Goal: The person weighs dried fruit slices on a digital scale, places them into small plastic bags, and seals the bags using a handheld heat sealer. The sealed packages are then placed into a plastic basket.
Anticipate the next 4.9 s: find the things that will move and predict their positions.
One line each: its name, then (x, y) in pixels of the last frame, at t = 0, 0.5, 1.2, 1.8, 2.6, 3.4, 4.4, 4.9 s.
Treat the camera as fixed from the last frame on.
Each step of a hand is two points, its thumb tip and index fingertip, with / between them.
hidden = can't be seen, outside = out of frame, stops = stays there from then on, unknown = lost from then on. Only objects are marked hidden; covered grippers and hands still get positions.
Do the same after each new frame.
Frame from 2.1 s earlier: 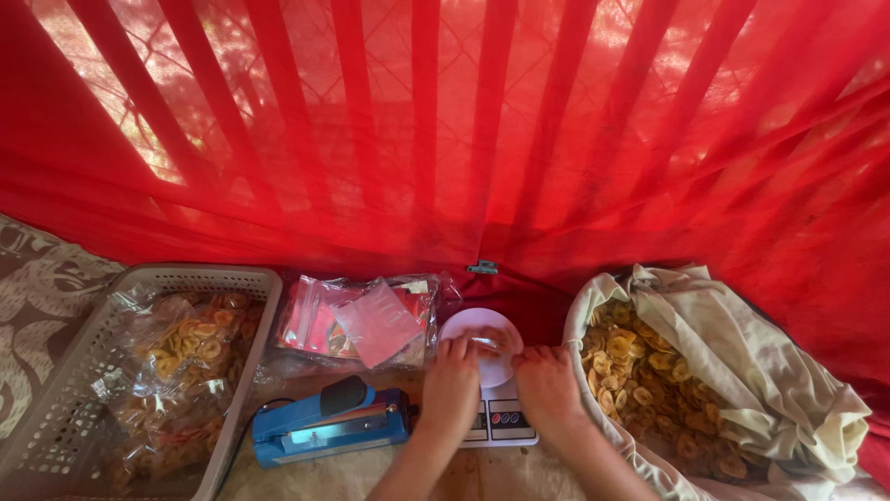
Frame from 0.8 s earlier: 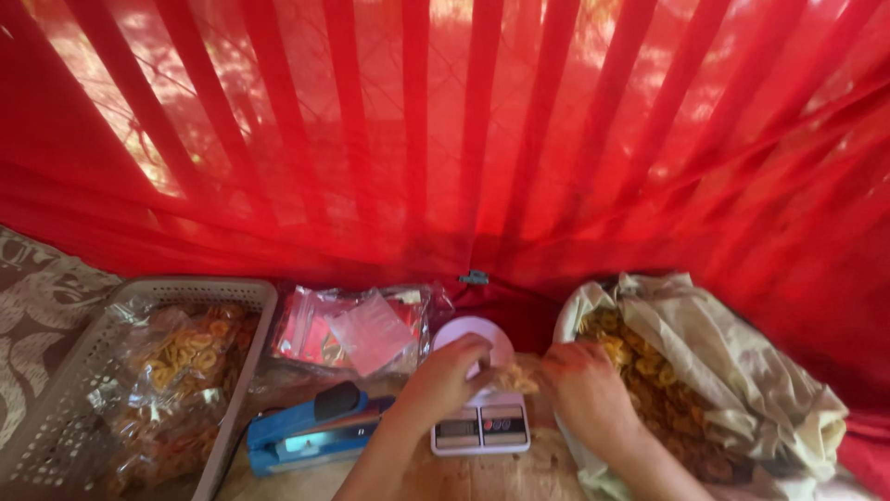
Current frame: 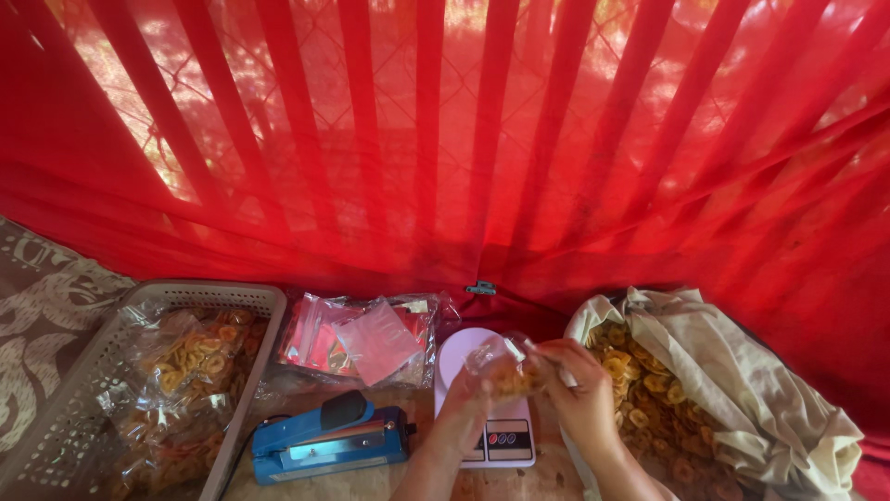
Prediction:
clear plastic bag of dried fruit slices: (508, 370) (513, 386) (512, 402) (505, 408) (516, 380) (506, 389) (490, 393) (493, 364)
left hand: (487, 380)/(495, 342) (489, 363)/(509, 378) (499, 395)/(499, 384) (479, 380)/(468, 362) (487, 400)/(489, 378) (470, 379)/(483, 374) (461, 370)/(465, 364) (460, 351)/(464, 345)
right hand: (539, 364)/(537, 353) (534, 377)/(522, 367) (536, 379)/(521, 379) (540, 385)/(523, 383) (548, 378)/(536, 375) (550, 388)/(529, 375) (520, 368)/(510, 366) (534, 368)/(522, 362)

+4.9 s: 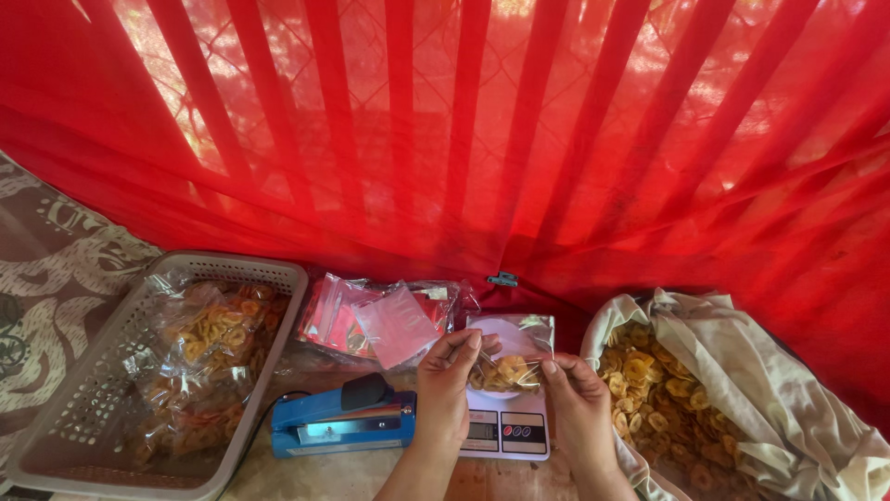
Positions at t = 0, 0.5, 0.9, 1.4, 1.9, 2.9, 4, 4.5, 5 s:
clear plastic bag of dried fruit slices: (509, 356) (503, 376) (482, 350) (320, 435) (327, 413) (311, 414) (312, 413) (316, 407) (315, 404)
left hand: (475, 341)/(480, 335) (475, 354)/(478, 349) (421, 411)/(425, 387) (311, 469)/(306, 447) (338, 457)/(325, 436) (334, 453)/(300, 440) (347, 455)/(287, 447) stops
right hand: (552, 362)/(539, 356) (541, 363)/(526, 349) (494, 326)/(480, 324) (334, 439)/(312, 431) (364, 457)/(332, 446) (332, 444)/(300, 430) (322, 440)/(298, 401) (363, 402)/(331, 370) (355, 434)/(338, 414)

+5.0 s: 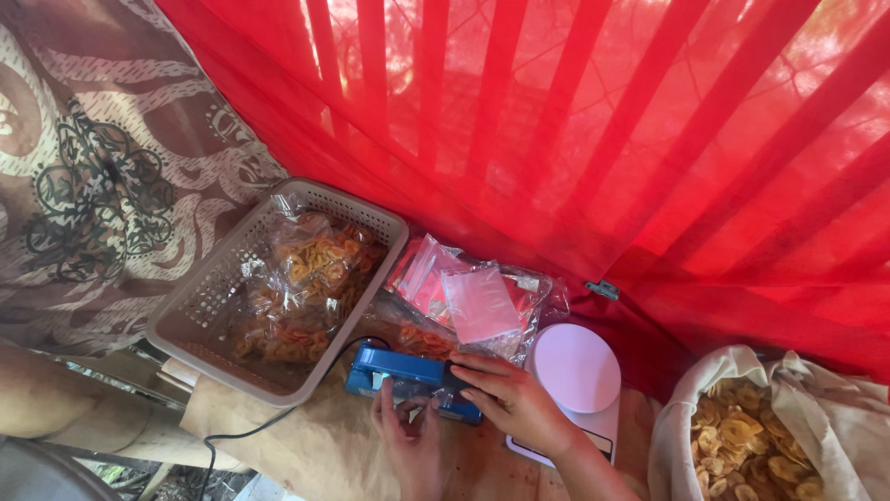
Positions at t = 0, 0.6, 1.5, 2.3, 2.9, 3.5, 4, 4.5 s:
left hand: (435, 405)/(387, 379) (436, 408)/(385, 382) (438, 410)/(387, 383) (436, 405)/(387, 378) (434, 407)/(382, 382) (421, 399)/(428, 402) (427, 398)/(433, 402) (427, 390)/(435, 398)

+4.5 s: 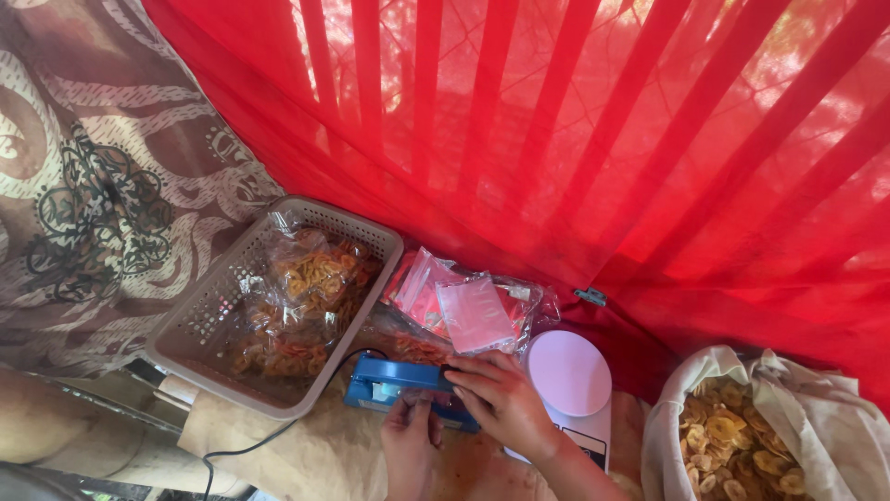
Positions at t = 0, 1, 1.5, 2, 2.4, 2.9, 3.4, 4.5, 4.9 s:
clear plastic bag of dried fruit slices: (419, 359) (584, 397) (578, 404) (407, 272) (319, 268) (335, 273) stops
small clear plastic bag: hidden hidden hidden hidden hidden (506, 362) (622, 378) (655, 417) (665, 422)
left hand: (425, 395)/(433, 402) (585, 398)/(576, 366) (579, 406)/(582, 397) (388, 275)/(402, 268) (320, 255)/(275, 236) (520, 424)/(525, 407) (579, 380)/(588, 378) (642, 416)/(650, 411) (655, 422)/(672, 415)
right hand: (457, 391)/(448, 371) (598, 411)/(581, 392) (592, 415)/(574, 399) (568, 387)/(554, 368) (518, 368)/(504, 346) (517, 368)/(509, 355) (666, 381)/(653, 374) (746, 455)/(740, 440) outside/(769, 483)

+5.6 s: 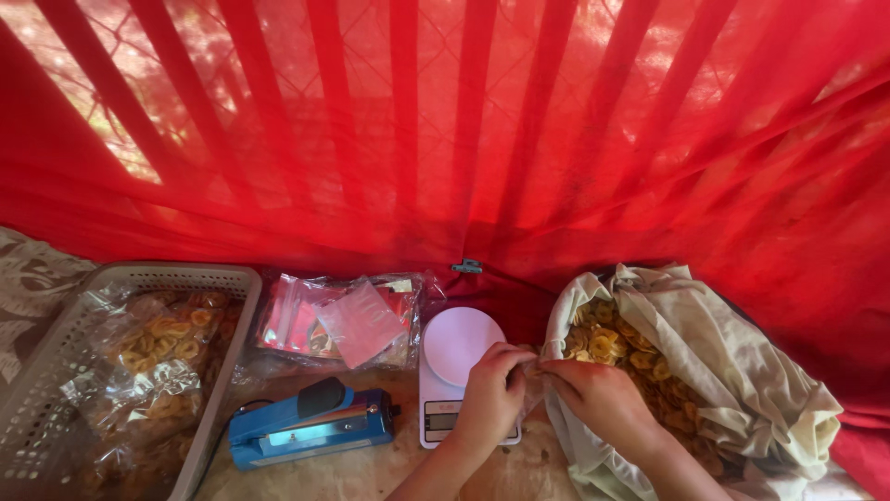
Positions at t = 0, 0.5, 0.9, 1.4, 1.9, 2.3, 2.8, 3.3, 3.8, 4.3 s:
small clear plastic bag: (527, 380) (521, 384) (515, 366) (527, 376) (532, 384) (524, 375) stops
left hand: (522, 369)/(529, 356) (504, 381)/(516, 372) (505, 368)/(512, 349) (524, 377)/(525, 358) (518, 396)/(530, 361) (512, 390)/(521, 355) (511, 389)/(521, 356) (518, 392)/(527, 357) stops
right hand: (552, 381)/(543, 367) (533, 380)/(518, 360) (616, 377)/(614, 366) (616, 400)/(623, 392) (560, 386)/(544, 368) (603, 398)/(610, 388) (630, 388)/(620, 382) (633, 359)/(639, 351) (634, 379)/(642, 373) (636, 360)/(640, 353)

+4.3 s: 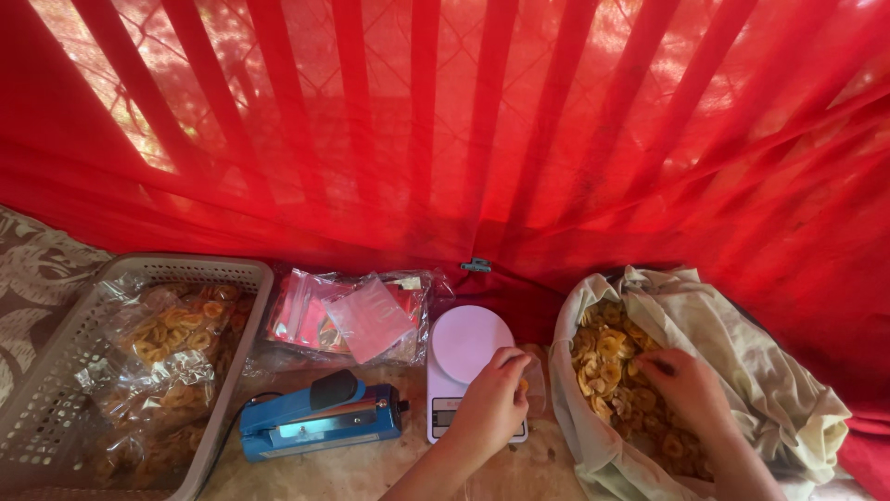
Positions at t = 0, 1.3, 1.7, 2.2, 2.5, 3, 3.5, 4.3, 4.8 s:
left hand: (519, 394)/(530, 359) (528, 399)/(539, 366) (520, 394)/(527, 359) (519, 390)/(524, 357) (525, 400)/(533, 367) (529, 397)/(535, 363) (523, 388)/(535, 364) (530, 398)/(543, 371) (514, 380)/(527, 346)
right hand: (640, 361)/(644, 354) (598, 377)/(590, 365) (625, 350)/(615, 336) (641, 379)/(640, 376) (629, 364)/(625, 354) (598, 377)/(588, 363) (639, 405)/(641, 392) (570, 388)/(561, 376) (610, 389)/(610, 379)

